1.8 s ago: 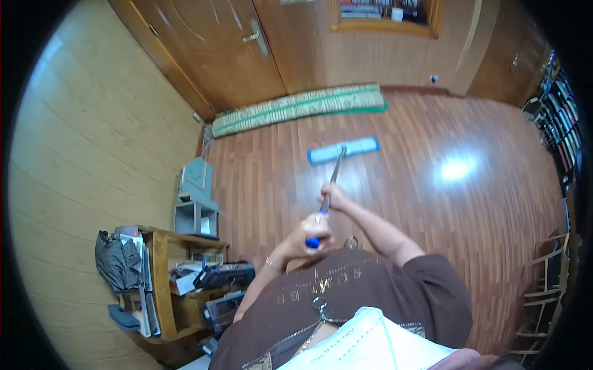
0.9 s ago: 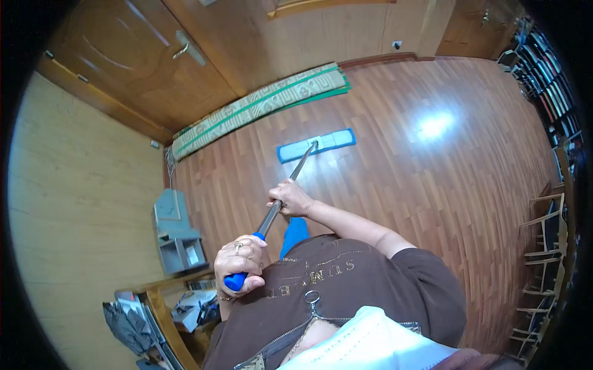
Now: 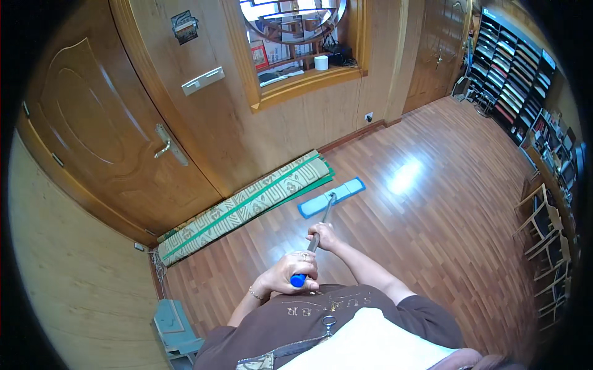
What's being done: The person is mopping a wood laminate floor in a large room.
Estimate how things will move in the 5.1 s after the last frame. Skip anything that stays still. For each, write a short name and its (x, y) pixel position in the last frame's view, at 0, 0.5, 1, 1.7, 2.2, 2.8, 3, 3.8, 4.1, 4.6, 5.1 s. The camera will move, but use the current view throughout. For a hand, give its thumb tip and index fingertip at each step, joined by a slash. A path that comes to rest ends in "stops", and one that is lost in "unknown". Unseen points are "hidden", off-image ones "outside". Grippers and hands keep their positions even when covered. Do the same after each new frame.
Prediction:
blue flat mop with metal handle: (325, 218) (322, 217) (347, 156) (321, 126) (326, 105) (321, 85) (320, 76) (331, 90) (343, 103) (359, 103) (356, 86)
left hand: (318, 288)/(312, 279) (300, 255)/(293, 241) (346, 153)/(336, 151) (328, 95)/(326, 100) (319, 82)/(320, 86) (307, 63)/(314, 71) (305, 55)/(313, 63) (315, 53)/(319, 57) (322, 63)/(328, 72) (342, 61)/(346, 71) (335, 49)/(342, 57)
right hand: (307, 238)/(311, 237) (314, 220)/(322, 222) (336, 173)/(341, 173) (336, 136)/(340, 138) (340, 120)/(343, 122) (337, 114)/(340, 111) (336, 112)/(340, 112) (339, 121)/(343, 123) (353, 135)/(356, 135) (369, 136)/(371, 135) (360, 116)/(357, 114)

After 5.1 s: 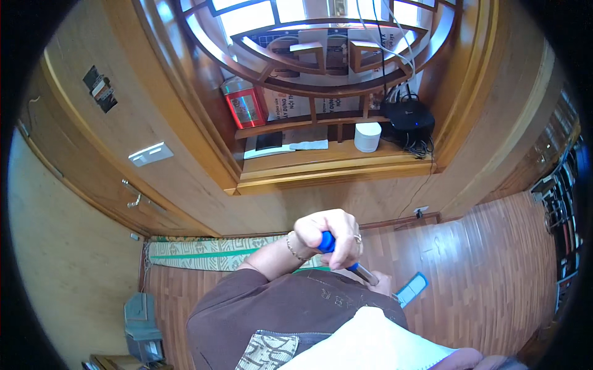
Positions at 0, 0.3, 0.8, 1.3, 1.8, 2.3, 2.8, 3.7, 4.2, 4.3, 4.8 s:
blue flat mop with metal handle: (367, 276) (353, 271) (372, 267) (393, 266) (356, 269) (329, 286) (358, 292) (400, 307) (410, 296) (417, 288) (449, 236)
left hand: (308, 246)/(330, 269) (264, 295)/(300, 294) (316, 281)/(331, 277) (380, 250)/(374, 253) (328, 252)/(326, 252) (308, 241)/(311, 250) (338, 307)/(335, 305) (373, 339)/(373, 326) (386, 336)/(387, 326) (401, 320)/(399, 312) (456, 211)/(452, 211)
right hand: (365, 284)/(366, 275) (350, 277)/(348, 268) (368, 268)/(367, 266) (391, 268)/(393, 267) (364, 274)/(366, 274) (336, 297)/(337, 302) (343, 311)/(344, 316) (393, 295)/(394, 299) (397, 281)/(398, 286) (403, 277)/(404, 282) (436, 246)/(437, 249)

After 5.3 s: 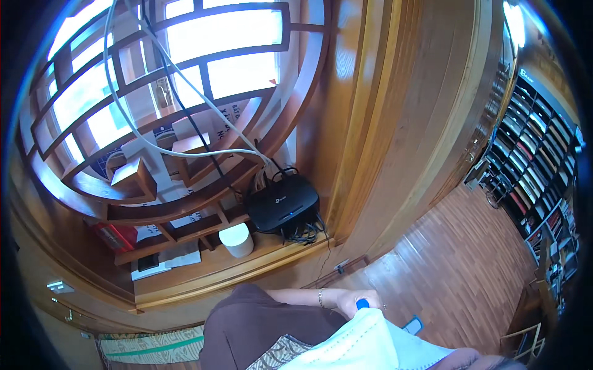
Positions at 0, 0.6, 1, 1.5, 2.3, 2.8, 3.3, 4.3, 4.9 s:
blue flat mop with metal handle: (363, 305) (389, 281) (379, 263) (339, 234) hidden hidden (350, 255) (420, 360) (387, 330)
left hand: (360, 331)/(361, 323) (408, 302)/(404, 302) (407, 272)/(400, 274) (354, 238)/(351, 240) (351, 235)/(348, 239) (353, 234)/(351, 239) (358, 250)/(354, 256) (437, 328)/(430, 332) (388, 291)/(394, 292)
right hand: (374, 321)/(378, 326) (400, 316)/(396, 315) (384, 294)/(385, 292) (364, 262)/(365, 262) (373, 273)/(372, 273) (364, 270)/(364, 268) (357, 273)/(358, 269) (405, 360)/(408, 360) (379, 332)/(378, 340)

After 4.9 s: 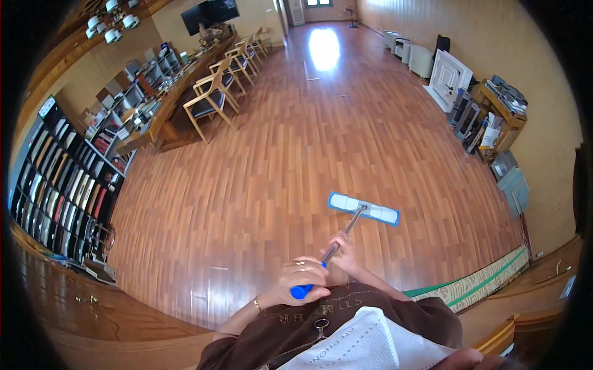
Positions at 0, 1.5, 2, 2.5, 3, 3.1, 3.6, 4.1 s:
blue flat mop with metal handle: (334, 248) (424, 165) (422, 146) (434, 136) (422, 120) (424, 117) (421, 127) (417, 111)
left hand: (327, 290)/(322, 284) (424, 186)/(425, 184) (418, 156)/(418, 158) (430, 156)/(430, 156) (415, 133)/(418, 133) (417, 130)/(419, 129) (420, 123)/(422, 123) (415, 111)/(414, 111)
right hand: (324, 251)/(332, 244) (433, 193)/(438, 188) (427, 148)/(431, 148) (453, 126)/(451, 127) (432, 116)/(435, 120) (434, 111)/(437, 115) (420, 103)/(418, 102) (408, 101)/(409, 104)

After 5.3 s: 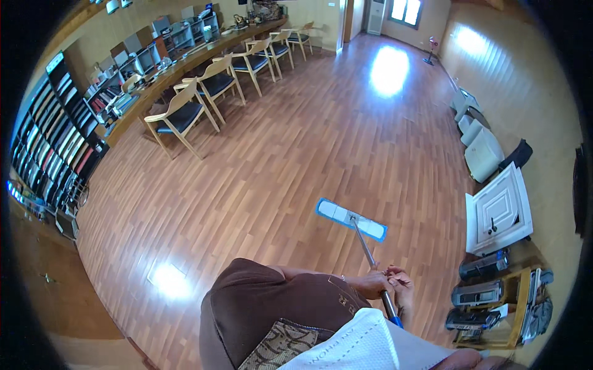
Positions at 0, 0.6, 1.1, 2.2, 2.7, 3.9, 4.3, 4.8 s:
blue flat mop with metal handle: (372, 265) (397, 214) (397, 188) (372, 186) (375, 173) (424, 158) (405, 129) (401, 120)
left hand: (380, 297)/(379, 296) (404, 246)/(404, 242) (404, 218)/(404, 215) (363, 195)/(363, 191) (366, 190)/(364, 188) (416, 179)/(416, 179) (394, 145)/(392, 144) (389, 137)/(384, 136)
right hand: (388, 282)/(391, 279) (444, 284)/(441, 273) (434, 227)/(436, 227) (408, 212)/(412, 207) (414, 195)/(412, 189) (435, 153)/(440, 151) (429, 130)/(429, 126) (434, 114)/(435, 116)

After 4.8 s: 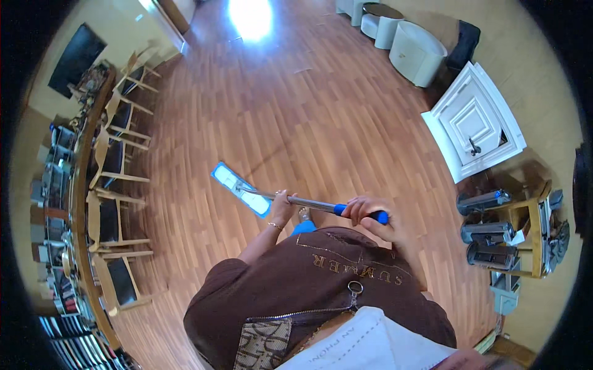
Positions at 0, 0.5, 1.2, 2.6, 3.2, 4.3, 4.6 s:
blue flat mop with metal handle: (298, 201) (358, 187) (380, 176) (289, 93) (327, 68) (284, 53) (259, 61)
left hand: (298, 196)/(291, 198) (355, 196)/(353, 195) (380, 188)/(382, 188) (288, 114)/(284, 116) (332, 94)/(332, 93) (294, 73)/(293, 73) (270, 79)/(267, 80)
right hand: (361, 228)/(365, 223) (410, 277)/(418, 245) (390, 238)/(402, 228) (331, 64)/(333, 67) (346, 50)/(348, 49) (294, 38)/(294, 36) (279, 36)/(277, 37)

